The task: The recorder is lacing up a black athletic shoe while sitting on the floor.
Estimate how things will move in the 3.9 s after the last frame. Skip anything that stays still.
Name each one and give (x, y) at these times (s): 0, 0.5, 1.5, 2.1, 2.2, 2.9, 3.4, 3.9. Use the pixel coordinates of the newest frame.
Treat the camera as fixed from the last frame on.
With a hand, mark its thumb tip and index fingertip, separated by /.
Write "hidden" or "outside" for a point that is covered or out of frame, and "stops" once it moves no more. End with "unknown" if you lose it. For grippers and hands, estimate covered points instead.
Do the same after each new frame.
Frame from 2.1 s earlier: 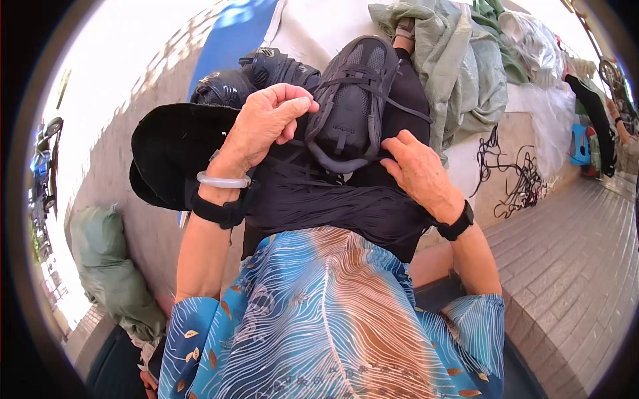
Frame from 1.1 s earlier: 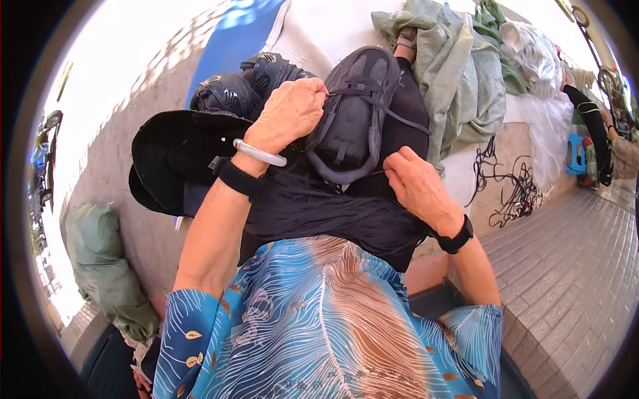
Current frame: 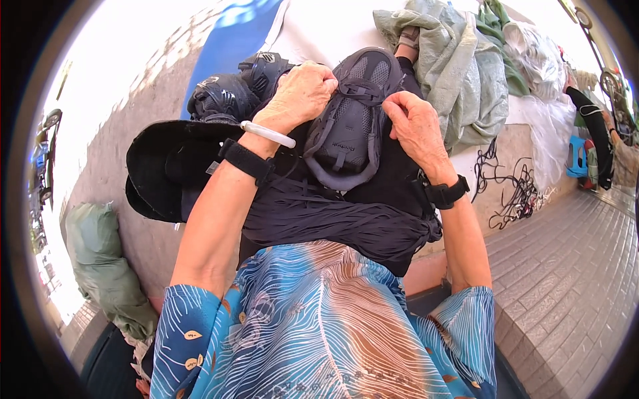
black athletic shoe: (352, 117) (353, 119) (358, 119) (353, 109) (352, 112) (369, 101) (366, 104) (372, 100)
left hand: (333, 83)/(326, 82) (337, 88)/(325, 89) (341, 108)/(333, 87) (331, 114)/(333, 100) (329, 122)/(332, 105) (336, 109)/(338, 94) (341, 113)/(340, 97) (341, 110)/(338, 94)
right hand: (389, 104)/(387, 107) (387, 103)/(386, 109) (380, 108)/(396, 104) (380, 119)/(384, 106) (371, 126)/(379, 116) (374, 124)/(374, 112) (370, 115)/(373, 119) (348, 115)/(352, 116)

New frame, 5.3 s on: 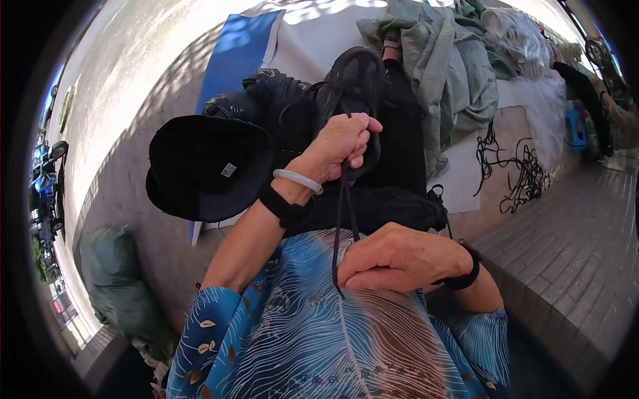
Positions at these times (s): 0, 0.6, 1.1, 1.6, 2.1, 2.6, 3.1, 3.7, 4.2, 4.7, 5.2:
black shoelace: (345, 185) (407, 168) (345, 185) (337, 136) (337, 153) (361, 121) (360, 119) (379, 126) (368, 129) (364, 124) (354, 97)
left hand: (366, 114)/(377, 134) (419, 301)/(412, 286) (353, 120)/(368, 133) (352, 139)/(354, 160) (349, 168)/(337, 190) (342, 99)/(334, 95) (346, 90)/(342, 96) (340, 102)/(336, 96) (340, 118)/(332, 90) (327, 117)/(331, 91) (321, 127)/(341, 91)
right hand: (351, 288)/(342, 283) (396, 163)/(379, 168) (369, 242)/(358, 234) (363, 103)/(366, 94) (376, 112)/(388, 126) (359, 135)/(363, 145) (360, 144)/(366, 146) (389, 150)/(389, 156) (376, 151)/(383, 129) (382, 153)/(384, 133) (366, 123)/(373, 98)

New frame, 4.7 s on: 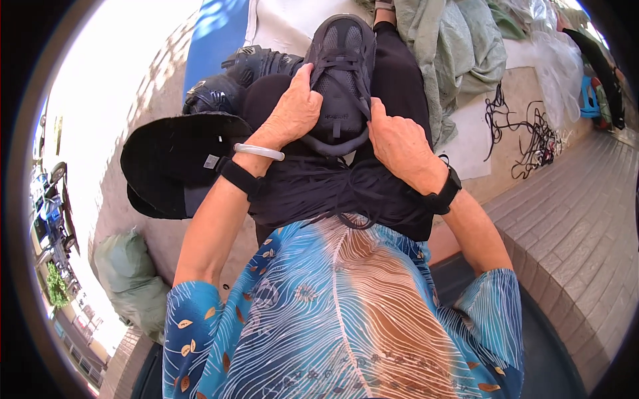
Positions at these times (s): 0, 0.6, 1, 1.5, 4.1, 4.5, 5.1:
black shoelace: (354, 98) (339, 70) (337, 104) (309, 113) hidden hidden hidden
left hand: (311, 95)/(313, 65) (306, 107)/(323, 64) (307, 100)/(309, 76) (311, 118)/(319, 130) (306, 138)/(315, 145) (313, 131)/(319, 144) (315, 131)/(316, 145)
right hand: (379, 128)/(379, 105) (356, 98)/(361, 68) (347, 135)/(360, 135) (327, 222)/(327, 204) unknown

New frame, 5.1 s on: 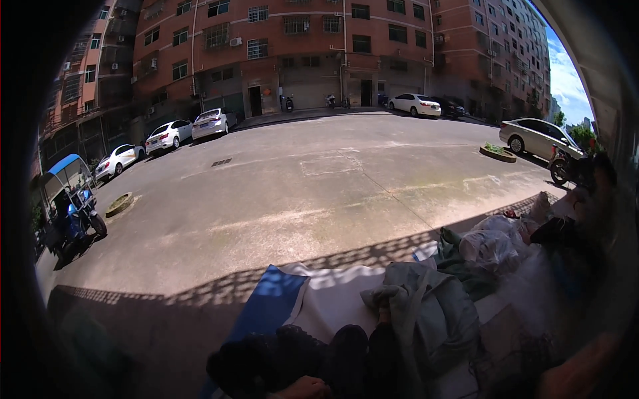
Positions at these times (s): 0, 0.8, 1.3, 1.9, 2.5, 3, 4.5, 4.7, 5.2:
left hand: (327, 384)/(326, 393) (328, 389)/(328, 393) (323, 388)/(323, 392) (325, 389)/(322, 394) (320, 388)/(320, 392) (320, 387)/(321, 392) (339, 392)/outside (348, 398)/outside outside

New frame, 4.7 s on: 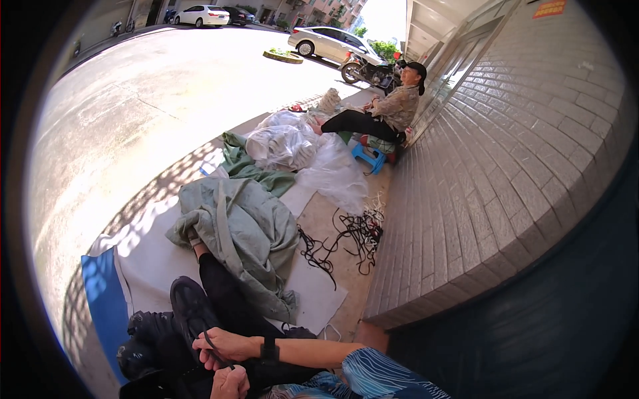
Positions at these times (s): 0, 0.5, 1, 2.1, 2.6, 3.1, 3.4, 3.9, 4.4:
black shoelace: (214, 349) (214, 349) (216, 350) (191, 325) (184, 331) (196, 323) (197, 319) (197, 316) (200, 314)
left hand: (240, 366)/(241, 389) (237, 373)/(236, 394) (244, 375)/(243, 396) (138, 386)/outside unknown

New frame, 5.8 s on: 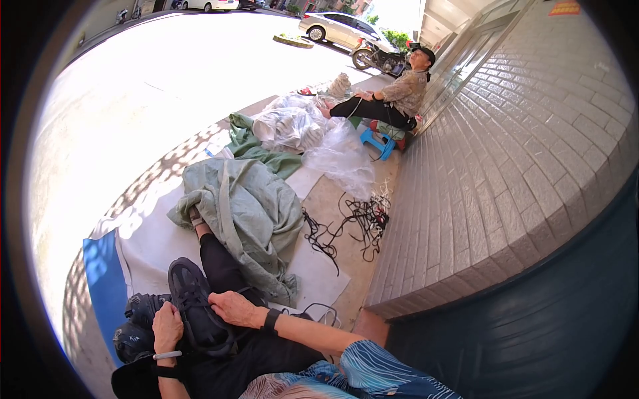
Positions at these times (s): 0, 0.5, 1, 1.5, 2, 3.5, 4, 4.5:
left hand: (175, 309)/(173, 312) (172, 310)/(169, 310) (171, 302)/(168, 298) (181, 308)/(178, 304) (189, 309)/(185, 301) (188, 306)/(188, 301) (188, 309)/(193, 304) (180, 310)/(181, 308)
right hand: (213, 307)/(214, 303) (214, 306)/(215, 302) (225, 297)/(223, 295) (236, 289)/(233, 287) (237, 294)/(231, 286) (211, 308)/(208, 298) stops

